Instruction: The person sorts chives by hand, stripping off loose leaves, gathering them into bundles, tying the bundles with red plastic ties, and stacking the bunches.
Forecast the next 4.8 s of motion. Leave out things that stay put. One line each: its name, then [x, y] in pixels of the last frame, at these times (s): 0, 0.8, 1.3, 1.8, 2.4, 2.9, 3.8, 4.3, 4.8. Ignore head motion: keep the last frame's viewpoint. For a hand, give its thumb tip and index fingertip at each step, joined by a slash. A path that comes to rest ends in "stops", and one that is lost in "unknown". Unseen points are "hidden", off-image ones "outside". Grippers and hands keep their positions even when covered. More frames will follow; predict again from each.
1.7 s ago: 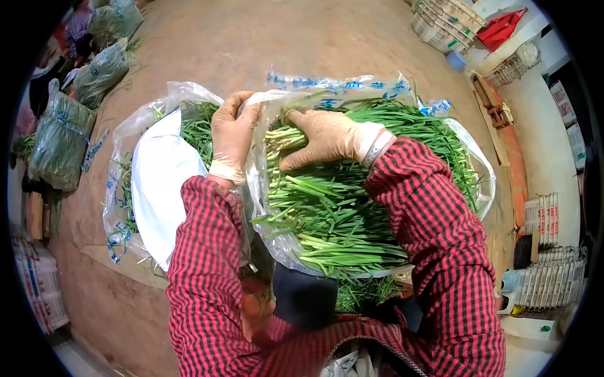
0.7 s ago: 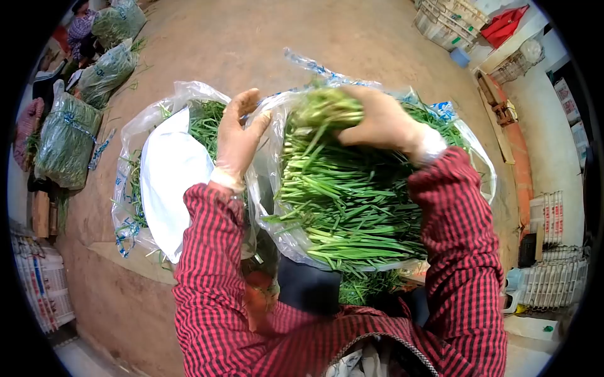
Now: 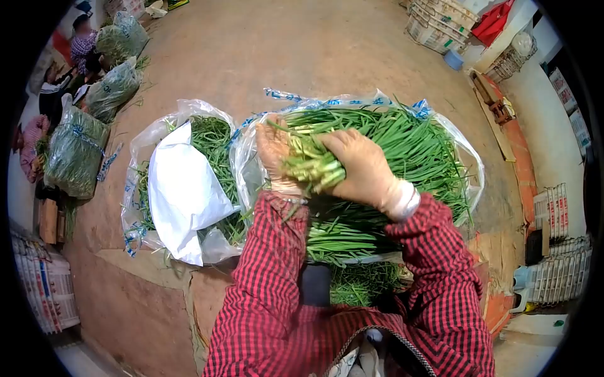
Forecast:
bunch of green chives: [335, 165] [339, 157] [484, 144] [551, 225] [510, 331] [413, 340] [386, 294] [392, 286] [400, 280]
left hand: [260, 124]/[280, 115] [285, 104]/[311, 90] [349, 135]/[332, 121] [330, 112]/[328, 106] [496, 344]/[518, 299] [409, 310]/[419, 315] [414, 300]/[418, 300] [407, 312]/[414, 319] [399, 309]/[406, 301]
right hand: [324, 181]/[321, 139] [332, 172]/[338, 99] [544, 139]/[529, 119] unknown

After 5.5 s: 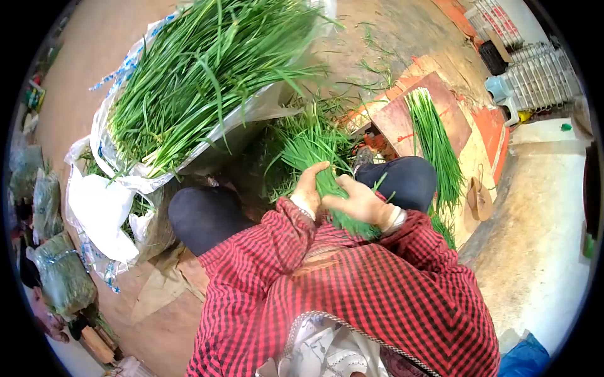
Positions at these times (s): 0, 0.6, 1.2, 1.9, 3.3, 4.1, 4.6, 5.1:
bunch of green chives: [326, 179] [324, 179] [262, 238] [261, 232] [269, 228] [269, 233] stops
left hand: [327, 161]/[333, 165] [315, 248]/[316, 224] [269, 306]/[269, 283] [278, 294]/[270, 268] [286, 285]/[280, 262] [270, 297]/[262, 266] [274, 303]/[264, 267] [278, 297]/[272, 272]
right hand: [334, 194]/[339, 183] [416, 118]/[391, 105] [389, 77]/[375, 85] [282, 197]/[267, 165] [283, 195]/[284, 179] [332, 170]/[315, 144] [333, 113]/[333, 110] [326, 127]/[321, 128]

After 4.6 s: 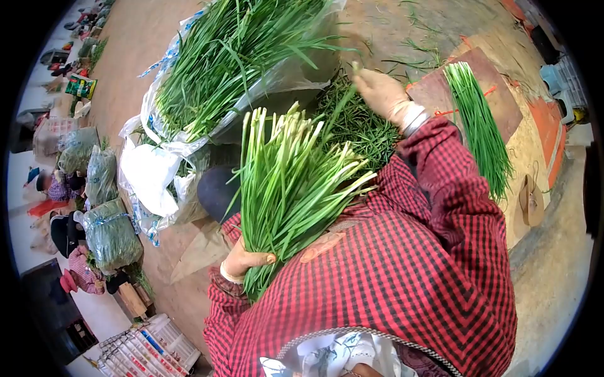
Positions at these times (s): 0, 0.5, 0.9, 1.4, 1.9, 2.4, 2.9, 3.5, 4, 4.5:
bunch of green chives: [286, 193] [286, 194] [296, 190] [298, 194] [292, 190] [291, 188] [274, 176] [266, 182] [269, 187] [281, 197]
left hand: [275, 260]/[276, 226] [280, 255]/[281, 231] [282, 252]/[287, 232] [282, 258]/[286, 238] [282, 252]/[284, 227] [286, 242]/[286, 221] [261, 240]/[272, 228] [258, 243]/[279, 230] [248, 256]/[266, 238] [270, 263]/[273, 226]
right hand: [352, 82]/[356, 80] [338, 94]/[336, 95] [319, 123]/[313, 117] [358, 89]/[359, 76] [356, 86]/[357, 80] [311, 133]/[315, 137] [339, 135]/[340, 109] [360, 98]/[362, 94] [304, 133]/[298, 130] [326, 138]/[310, 118]

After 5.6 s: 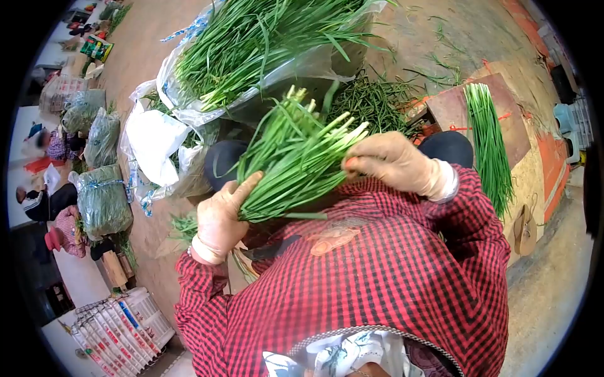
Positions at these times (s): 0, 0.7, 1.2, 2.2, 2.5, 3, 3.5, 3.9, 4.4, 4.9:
bunch of green chives: [288, 170] [289, 180] [301, 186] [297, 182] [293, 179] [299, 182] [299, 190] [304, 199] [314, 197] [309, 194]
left hand: [241, 217]/[257, 173] [244, 214]/[268, 180] [246, 216]/[274, 187] [249, 214]/[262, 182] [246, 214]/[258, 184] [246, 214]/[260, 188] [248, 224]/[268, 193] [253, 226]/[279, 200] [265, 213]/[288, 199] [264, 229]/[281, 204]
right hand: [352, 169]/[350, 164] [316, 164]/[325, 157] [374, 168]/[382, 166] [411, 123]/[404, 139] [388, 139]/[386, 132] [355, 169]/[352, 167] [347, 138]/[337, 96] [326, 148]/[328, 143] [325, 152]/[327, 143] [386, 118]/[391, 121]

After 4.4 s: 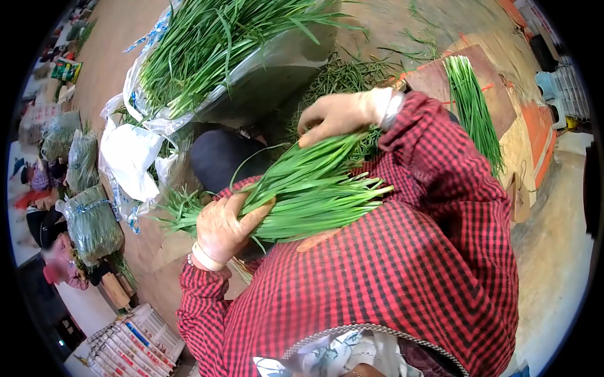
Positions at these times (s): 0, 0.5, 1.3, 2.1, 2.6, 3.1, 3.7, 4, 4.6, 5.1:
bunch of green chives: [297, 193] [292, 189] [242, 136] [373, 67] [310, 152] [306, 172] [323, 175] [315, 184] [322, 179] [341, 167]
left hand: [249, 217]/[271, 200] [251, 232]/[265, 204] [253, 194]/[249, 170] [324, 140]/[326, 116] [247, 142]/[256, 87] [265, 133]/[268, 83] [271, 145]/[282, 105] [265, 156]/[286, 87] [266, 149]/[292, 88] [279, 104]/[291, 87]
right hand: [303, 145]/[305, 133] [365, 100]/[370, 102] [337, 163]/[329, 144] [365, 70]/[348, 69] [328, 188]/[330, 106] [302, 155]/[286, 124] [284, 122]/[268, 108] [293, 59]/[285, 47] [295, 113]/[290, 103] [274, 133]/[256, 113]

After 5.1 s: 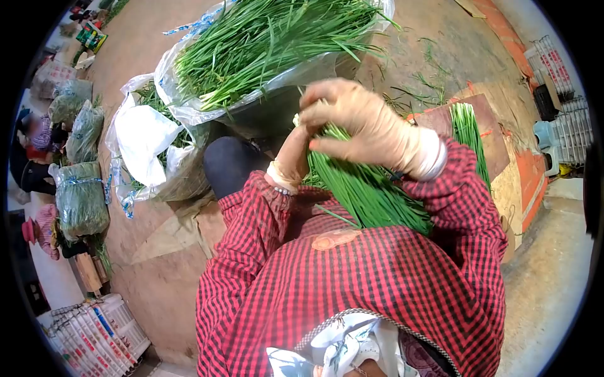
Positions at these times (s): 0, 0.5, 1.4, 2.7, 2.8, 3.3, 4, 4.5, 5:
bunch of green chives: [359, 184] [354, 188] [357, 179] [267, 115] [273, 116] [258, 117] [288, 140] [478, 140] [513, 190]
left hand: [317, 119]/[327, 106] [293, 103]/[334, 112] [330, 145]/[338, 110] [192, 95]/[188, 77] [198, 94]/[194, 75] [149, 126]/[149, 113] [206, 113]/[206, 69] [403, 41]/[404, 32] [413, 98]/[412, 97]
right hand: [318, 140]/[307, 119] [317, 164]/[314, 160] [313, 66]/[312, 62] [306, 142]/[312, 150] [304, 145]/[304, 148] [382, 165]/[378, 174] [327, 163]/[347, 60] [533, 131]/[520, 111] [556, 170]/[548, 161]

